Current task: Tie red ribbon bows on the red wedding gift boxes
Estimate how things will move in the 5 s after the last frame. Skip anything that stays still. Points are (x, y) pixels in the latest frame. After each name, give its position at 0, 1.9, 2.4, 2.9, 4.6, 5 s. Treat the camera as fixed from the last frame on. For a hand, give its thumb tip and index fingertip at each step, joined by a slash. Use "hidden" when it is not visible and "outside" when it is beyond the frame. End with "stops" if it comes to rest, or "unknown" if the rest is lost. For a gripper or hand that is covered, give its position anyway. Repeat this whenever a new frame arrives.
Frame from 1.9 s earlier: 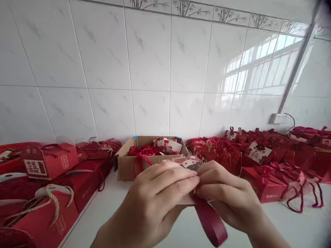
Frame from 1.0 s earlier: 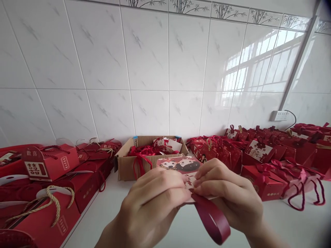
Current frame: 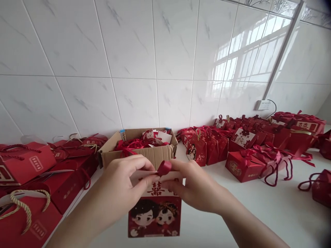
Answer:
red cartoon-couple gift box with tag: (155, 207) (186, 153) (185, 154) (191, 151) (193, 150) (205, 149)
left hand: (157, 174)/(152, 179) (150, 209)/(155, 190) (148, 213)/(155, 197) (148, 212)/(152, 193) (193, 160)/(186, 148) (203, 160)/(195, 148)
right hand: (171, 184)/(165, 186) (178, 180)/(174, 176) (170, 165)/(171, 151) (175, 162)/(178, 148) (234, 141)/(233, 140) (236, 133)/(239, 136)

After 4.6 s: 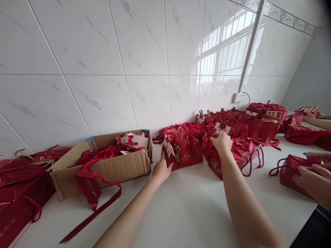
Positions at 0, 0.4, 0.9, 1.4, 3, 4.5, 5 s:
red cartoon-couple gift box with tag: (170, 154) (183, 151) (185, 149) (185, 150) (178, 158) stops
left hand: (172, 164)/(165, 151) (183, 162)/(175, 149) (186, 161)/(178, 149) (188, 165)/(180, 152) (76, 177)/(67, 186) unknown
right hand: (212, 138)/(211, 137) (213, 130)/(216, 132) (211, 146)/(219, 143) (213, 148)/(222, 145) (68, 190)/(74, 212) unknown

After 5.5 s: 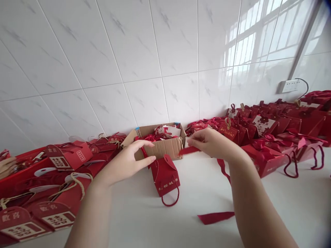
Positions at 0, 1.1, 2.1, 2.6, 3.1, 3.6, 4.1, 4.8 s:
long red satin ribbon: (222, 167) (201, 171) (199, 174) (196, 177) (191, 177) (167, 178) (183, 184) (190, 181)
left hand: (156, 157)/(154, 146) (166, 176)/(170, 162) (167, 166)/(168, 168) (166, 164)/(166, 165) (159, 153)/(159, 157) (158, 175)/(152, 172) (156, 163)/(160, 156) (157, 164)/(161, 167)
right hand: (187, 142)/(198, 150) (176, 149)/(179, 155) (174, 150)/(174, 154) (175, 155)/(175, 159) (164, 153)/(161, 156) (186, 126)/(184, 131) (168, 155)/(176, 154) (164, 161)/(169, 165)

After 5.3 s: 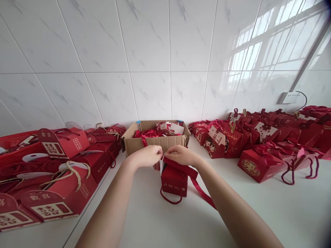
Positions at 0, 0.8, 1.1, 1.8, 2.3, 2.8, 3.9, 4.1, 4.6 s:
long red satin ribbon: (194, 179) (166, 161) (167, 162) (169, 162) (170, 163) (167, 164) (164, 141) (163, 139) (169, 139)
small red gift box with cord handle: (174, 177) (170, 177) (172, 179) (172, 180) (172, 180) (170, 182) (166, 195) stops
left hand: (162, 157)/(160, 160) (113, 119)/(115, 120) (110, 121)/(111, 121) (115, 119)/(115, 122) (123, 117)/(127, 115) (149, 129)/(144, 108) (165, 133)/(148, 119) (165, 133)/(142, 111) (168, 140)/(156, 118)
right hand: (167, 154)/(167, 160) (190, 171)/(186, 167) (197, 160)/(200, 162) (210, 125)/(206, 135) (212, 113)/(192, 121) (196, 124)/(184, 119) (171, 145)/(169, 136) (173, 143)/(171, 138) (174, 140)/(169, 136)

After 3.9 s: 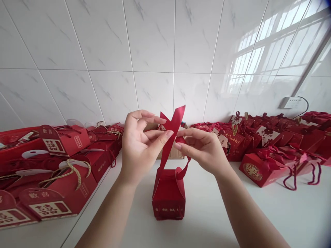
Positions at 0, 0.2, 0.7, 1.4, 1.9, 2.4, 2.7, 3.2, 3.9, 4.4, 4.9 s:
long red satin ribbon: (170, 141) (169, 139) (175, 139) (170, 144) (169, 179) (169, 178) (172, 182) (175, 181) (175, 180) (174, 186) (177, 186)
small red gift box with cord handle: (169, 196) (169, 197) (169, 197) (169, 197) (168, 200) (169, 202) (174, 205) (178, 206) (178, 203) (177, 204) (178, 208)
left hand: (171, 134)/(155, 118) (171, 134)/(148, 110) (174, 140)/(163, 117) (167, 132)/(169, 126) (121, 181)/(130, 173) (163, 181)/(158, 176) (167, 184)/(161, 179) (170, 184)/(170, 178) (173, 184)/(163, 179) (168, 189)/(158, 180) (167, 189)/(162, 183)
right hand: (176, 146)/(175, 137) (179, 144)/(176, 138) (180, 140)/(175, 136) (186, 145)/(175, 144) (223, 184)/(222, 183) (178, 176)/(183, 182) (179, 179)/(186, 182) (182, 179)/(180, 170) (182, 179)/(187, 177) (185, 187)/(199, 192) (199, 181)/(205, 189)

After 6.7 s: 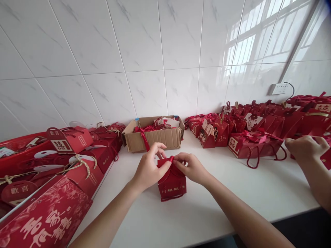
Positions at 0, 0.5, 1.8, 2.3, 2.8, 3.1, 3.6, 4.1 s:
left hand: (167, 159)/(165, 150) (160, 165)/(158, 174) (169, 165)/(169, 163) (168, 166)/(167, 167) (167, 164)/(167, 166) (164, 164)/(168, 165) (166, 166)/(164, 165) (167, 168)/(168, 167)
right hand: (174, 161)/(172, 166) (172, 163)/(171, 166) (170, 162)/(173, 172) (171, 163)/(168, 162) (173, 163)/(166, 164) (172, 166)/(168, 169) (170, 163)/(168, 172) (179, 163)/(175, 161)

